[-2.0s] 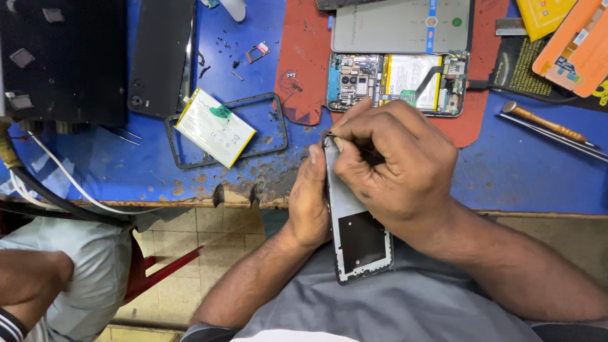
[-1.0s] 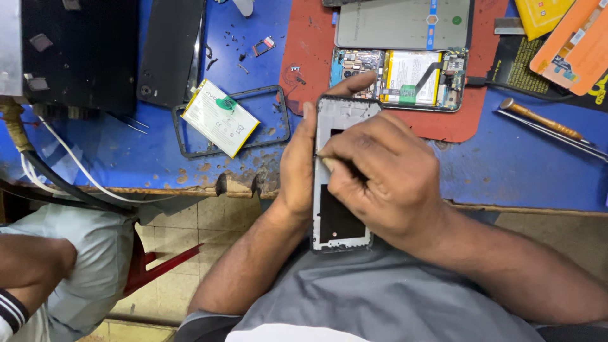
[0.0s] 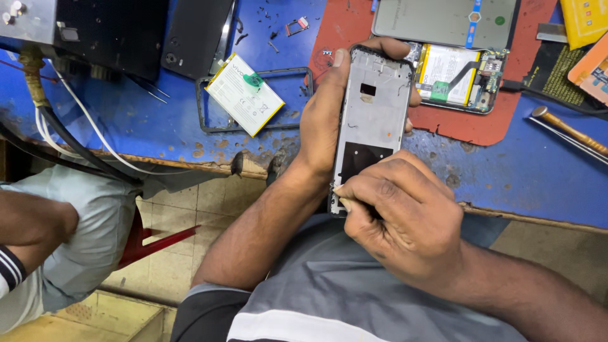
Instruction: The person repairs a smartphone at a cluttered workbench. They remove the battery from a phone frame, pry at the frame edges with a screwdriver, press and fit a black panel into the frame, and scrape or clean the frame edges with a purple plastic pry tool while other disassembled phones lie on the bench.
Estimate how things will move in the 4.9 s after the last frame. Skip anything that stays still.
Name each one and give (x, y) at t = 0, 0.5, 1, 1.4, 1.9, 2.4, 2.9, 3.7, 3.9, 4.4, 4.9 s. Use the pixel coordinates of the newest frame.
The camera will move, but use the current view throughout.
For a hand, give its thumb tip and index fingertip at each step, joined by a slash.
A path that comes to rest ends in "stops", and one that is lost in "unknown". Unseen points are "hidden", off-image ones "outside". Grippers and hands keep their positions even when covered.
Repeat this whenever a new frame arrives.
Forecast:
silver phone midframe with black patch: (372, 128) (371, 133) (400, 177) (438, 144) (388, 146) (359, 155) (359, 156) (361, 145) (360, 147) (361, 143) (384, 137)
small metal scraping blade: (335, 191) (330, 210) (449, 123) (510, 130) (382, 126) (354, 116) (353, 124) (353, 150) (353, 147) (352, 150) (351, 162)
left hand: (336, 47)/(400, 54) (350, 46)/(412, 64) (402, 88)/(452, 94) (382, 204)/(375, 96) (366, 191)/(361, 103) (361, 193)/(359, 107) (361, 193)/(364, 109) (365, 192)/(370, 113) (368, 190)/(371, 109) (360, 192)/(372, 116) (370, 188)/(376, 110)
right hand: (352, 195)/(350, 184) (346, 219)/(337, 199) (467, 123)/(458, 115) (524, 133)/(523, 125) (403, 139)/(408, 124) (370, 124)/(373, 109) (363, 131)/(368, 118) (367, 152)/(366, 139) (366, 148)/(369, 137) (363, 150)/(368, 139) (360, 164)/(365, 156)

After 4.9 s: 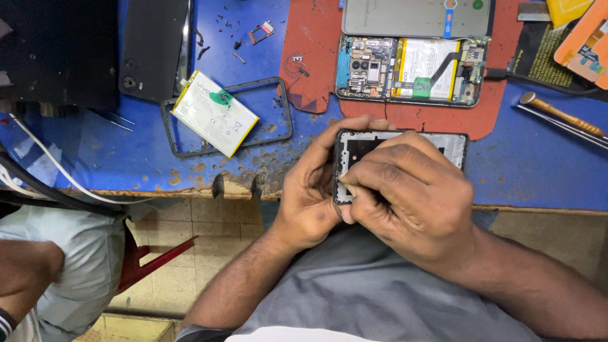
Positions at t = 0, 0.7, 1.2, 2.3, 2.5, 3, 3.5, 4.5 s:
silver phone midframe with black patch: (372, 150) (367, 151) (370, 153) (382, 179) (366, 212) (345, 230) (350, 214) (357, 189)
small metal scraping blade: (341, 181) (338, 176) (346, 175) (388, 168) (484, 137) hidden hidden (388, 129)
left hand: (364, 210)/(361, 118) (354, 218)/(359, 124) (359, 216)/(361, 125) (335, 211)/(363, 111) (289, 195)/(361, 108) (286, 167)/(392, 143) (376, 277)/(491, 253) (317, 120)/(399, 108)
right hand: (351, 180)/(355, 174) (353, 176)/(358, 167) (358, 177)/(365, 167) (406, 178)/(412, 159) (476, 150)/(485, 124) (541, 155)/(545, 126) (503, 150)/(506, 131) (397, 131)/(402, 114)

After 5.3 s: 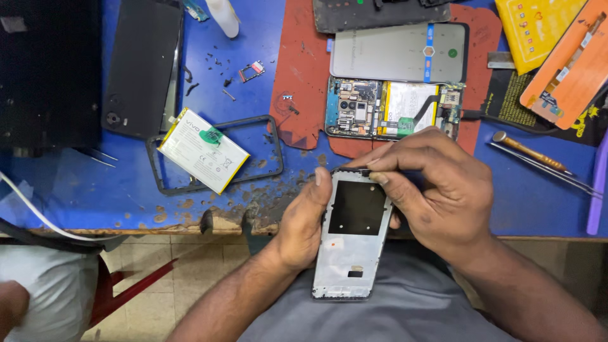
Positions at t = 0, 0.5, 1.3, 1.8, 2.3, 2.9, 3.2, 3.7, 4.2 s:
silver phone midframe with black patch: (351, 235) (353, 233) (353, 233) (352, 235) (353, 234) (360, 236) (362, 239) (362, 242) (357, 237)
left hand: (315, 166)/(386, 155) (316, 167)/(385, 154) (317, 166)/(386, 151) (318, 168)/(386, 155) (321, 166)/(385, 183) (330, 182)/(385, 156) (331, 182)/(380, 157) (331, 186)/(375, 155) (315, 172)/(389, 145)
right hand: (374, 172)/(378, 161) (387, 173)/(394, 163) (381, 174)/(390, 164) (379, 175)/(386, 162) (381, 174)/(382, 166) (380, 181)/(382, 163) (377, 187)/(376, 165) (386, 182)/(403, 170) (491, 173)/(500, 165)

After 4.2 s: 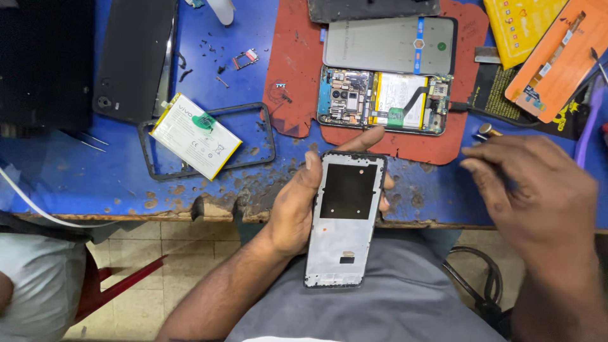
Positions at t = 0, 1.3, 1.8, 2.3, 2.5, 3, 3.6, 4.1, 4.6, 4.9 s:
silver phone midframe with black patch: (345, 219) (374, 178) (375, 175) (363, 176) (360, 173) (359, 168) (368, 202) (348, 225) stops
small metal scraping blade: hidden (362, 179) (347, 195) (352, 188) (347, 184) (343, 183) (339, 186) (330, 159) (334, 158) (326, 159)
left hand: (305, 153)/(378, 132) (346, 212)/(366, 124) (352, 214)/(359, 133) (330, 207)/(364, 128) (327, 205)/(359, 127) (330, 207)/(356, 127) (328, 196)/(369, 133) (304, 161)/(364, 121) (297, 150)/(361, 118) (304, 157)/(359, 120)
right hand: (476, 161)/(484, 153) (371, 186)/(380, 171) (351, 199)/(367, 188) (359, 190)/(365, 178) (358, 189)/(365, 176) (344, 187)/(362, 175) (348, 187)/(356, 176) (339, 164)/(346, 152) (342, 163)/(349, 152) (337, 163)/(344, 154)

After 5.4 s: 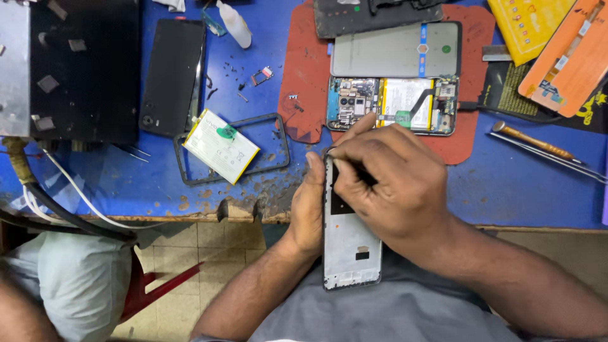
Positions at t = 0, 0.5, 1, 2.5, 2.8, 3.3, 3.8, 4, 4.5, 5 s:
silver phone midframe with black patch: (351, 220) (350, 214) (351, 216) (364, 182) (344, 169) (351, 166) (346, 165) (344, 169) (316, 159) (307, 142)
small metal scraping blade: (332, 156) (339, 160) (334, 150) (337, 150) (334, 170) (327, 208) (320, 246) (360, 231) (446, 197) (446, 197)
purple plastic brush tool: (598, 204) (598, 204) (598, 204) (598, 204) (598, 204) (598, 204) (598, 204) (598, 204) outside (501, 143)
left hand: (306, 149)/(369, 123) (304, 144)/(370, 118) (308, 148)/(361, 126) (330, 119)/(367, 125) (295, 108)/(355, 82) (295, 92)/(366, 74) (296, 90)/(364, 76) (294, 97)/(363, 74) (252, 130)/(307, 103) (226, 124)/(294, 81)
right hand: (340, 163)/(345, 152) (349, 169)/(349, 156) (342, 152)/(345, 140) (344, 153)/(347, 135) (336, 207)/(335, 197) (337, 214)/(336, 206) (334, 247)/(318, 240) (373, 252)/(358, 237) (592, 148)/outside (513, 129)/(521, 99)

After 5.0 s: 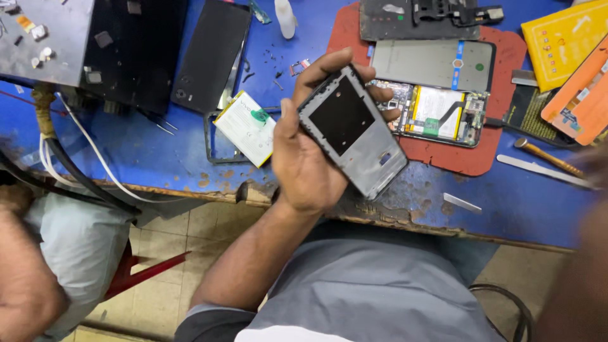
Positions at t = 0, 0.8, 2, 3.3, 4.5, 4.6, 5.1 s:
silver phone midframe with black patch: (352, 131) (290, 107) (338, 136) (300, 119) (325, 133) (337, 137) (280, 111)
purple plastic brush tool: (541, 158) (330, 177) (386, 96) (374, 200) (359, 113) (356, 96) (393, 158)
left hand: (280, 101)/(347, 72) (186, 87)/(265, 61) (233, 102)/(318, 56) (183, 94)/(261, 61) (233, 104)/(321, 73) (236, 101)/(320, 71) (177, 91)/(250, 53)
right hand: (540, 147)/(554, 120) (361, 207)/(346, 178) (417, 135)/(412, 108) (409, 226)/(399, 208) (387, 148)/(380, 126) (389, 150)/(382, 120) (427, 193)/(415, 160)

